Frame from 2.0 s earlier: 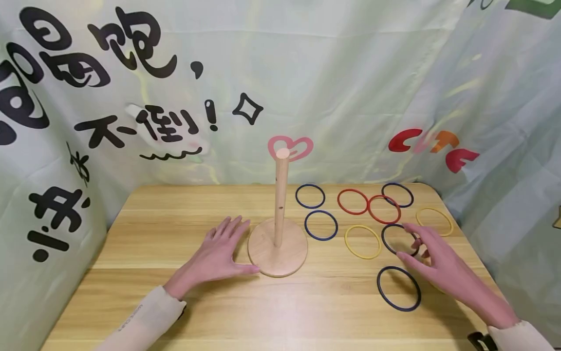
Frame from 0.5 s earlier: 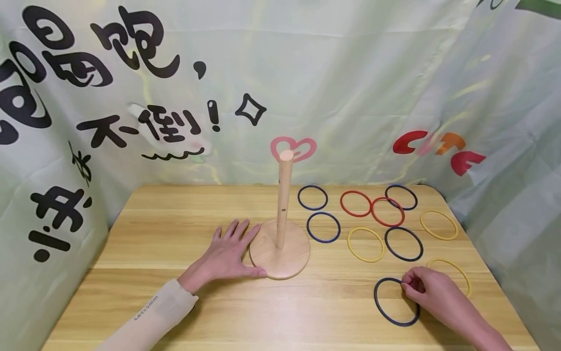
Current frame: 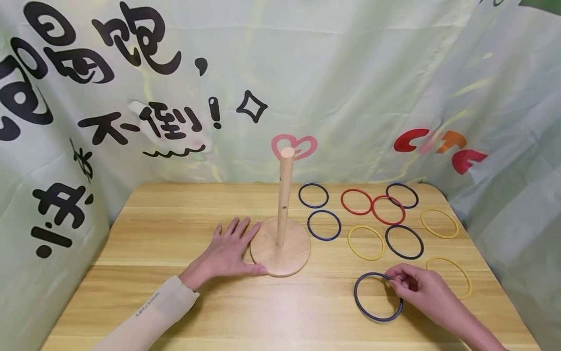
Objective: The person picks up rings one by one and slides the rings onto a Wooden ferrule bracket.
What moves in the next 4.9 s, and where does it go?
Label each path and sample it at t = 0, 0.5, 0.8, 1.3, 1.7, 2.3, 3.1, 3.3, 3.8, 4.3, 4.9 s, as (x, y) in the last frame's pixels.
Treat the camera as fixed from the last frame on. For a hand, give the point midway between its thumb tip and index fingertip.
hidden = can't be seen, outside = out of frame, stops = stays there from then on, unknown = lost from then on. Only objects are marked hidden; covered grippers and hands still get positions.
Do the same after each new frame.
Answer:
blue plastic ring: (379, 296) (354, 272) (341, 248) (328, 205) (307, 170) (287, 187) (279, 223) (280, 229) (279, 241) (280, 245) (280, 245)
right hand: (395, 283) (373, 259) (365, 235) (356, 192) (337, 158) (312, 179) (302, 216) (301, 222) (300, 235) (299, 238) (307, 240)

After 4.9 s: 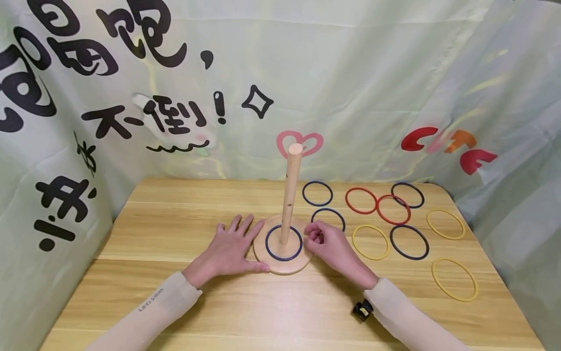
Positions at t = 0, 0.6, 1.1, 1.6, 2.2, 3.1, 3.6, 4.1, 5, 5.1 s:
yellow plastic ring: (371, 242) (371, 242) (371, 242) (368, 242) (352, 250) (327, 240) (308, 190) (296, 171) (288, 213) (286, 217)
right hand: (311, 239) (356, 244) (364, 252) (364, 257) (363, 254) (348, 224) (338, 177) (325, 163) (310, 206) (309, 211)

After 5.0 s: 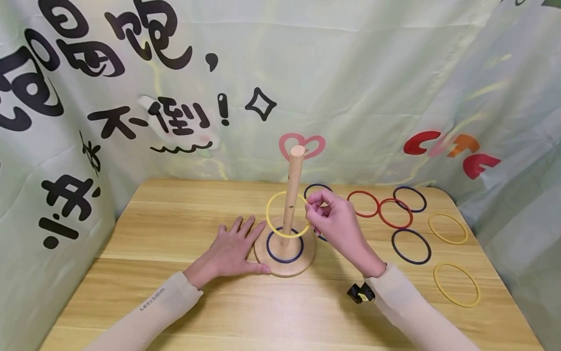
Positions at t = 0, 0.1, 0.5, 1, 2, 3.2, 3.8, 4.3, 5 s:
yellow plastic ring: (289, 214) (287, 219) (285, 231) (284, 240) stops
blue plastic ring: (329, 227) (329, 227) (329, 227) (329, 227) (329, 227) (329, 226) (336, 231) (334, 233) (320, 254)
right hand: (312, 208) (310, 213) (305, 224) (302, 234) (304, 236) (325, 233) (337, 248) (343, 245) (341, 241)

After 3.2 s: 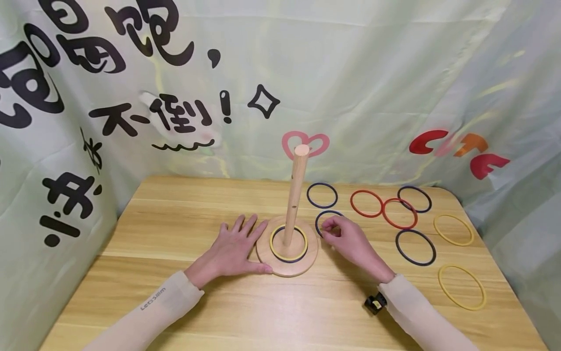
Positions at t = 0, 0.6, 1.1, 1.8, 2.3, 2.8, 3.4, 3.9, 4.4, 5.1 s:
blue plastic ring: (332, 226) (339, 231) (338, 234) (323, 256) (313, 227) (309, 174) (297, 181) (292, 211) (289, 232) (289, 243)
right hand: (327, 233) (340, 248) (346, 245) (345, 243) (343, 214) (343, 170) (324, 175) (314, 204) (309, 225) (308, 235)

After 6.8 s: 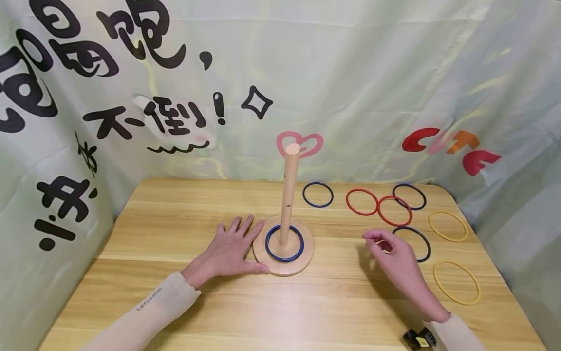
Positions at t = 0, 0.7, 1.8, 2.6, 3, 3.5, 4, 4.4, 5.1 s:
yellow plastic ring: (457, 283) hidden (443, 280) (373, 282) (342, 270) (319, 228) (303, 175) (293, 172) (287, 199)
right hand: (371, 241) (432, 264) (437, 290) (386, 278) (365, 259) (347, 212) (336, 166) (322, 166) (310, 190)

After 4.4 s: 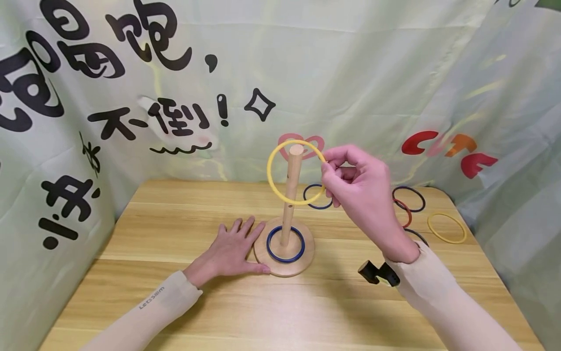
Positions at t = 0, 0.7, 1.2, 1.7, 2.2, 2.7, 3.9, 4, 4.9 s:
yellow plastic ring: (297, 172) (289, 199) (286, 222) (285, 237) (285, 242) stops
right hand: (325, 166) (312, 191) (307, 216) (305, 231) (304, 235) (304, 236) (388, 241) (395, 243) (408, 260)

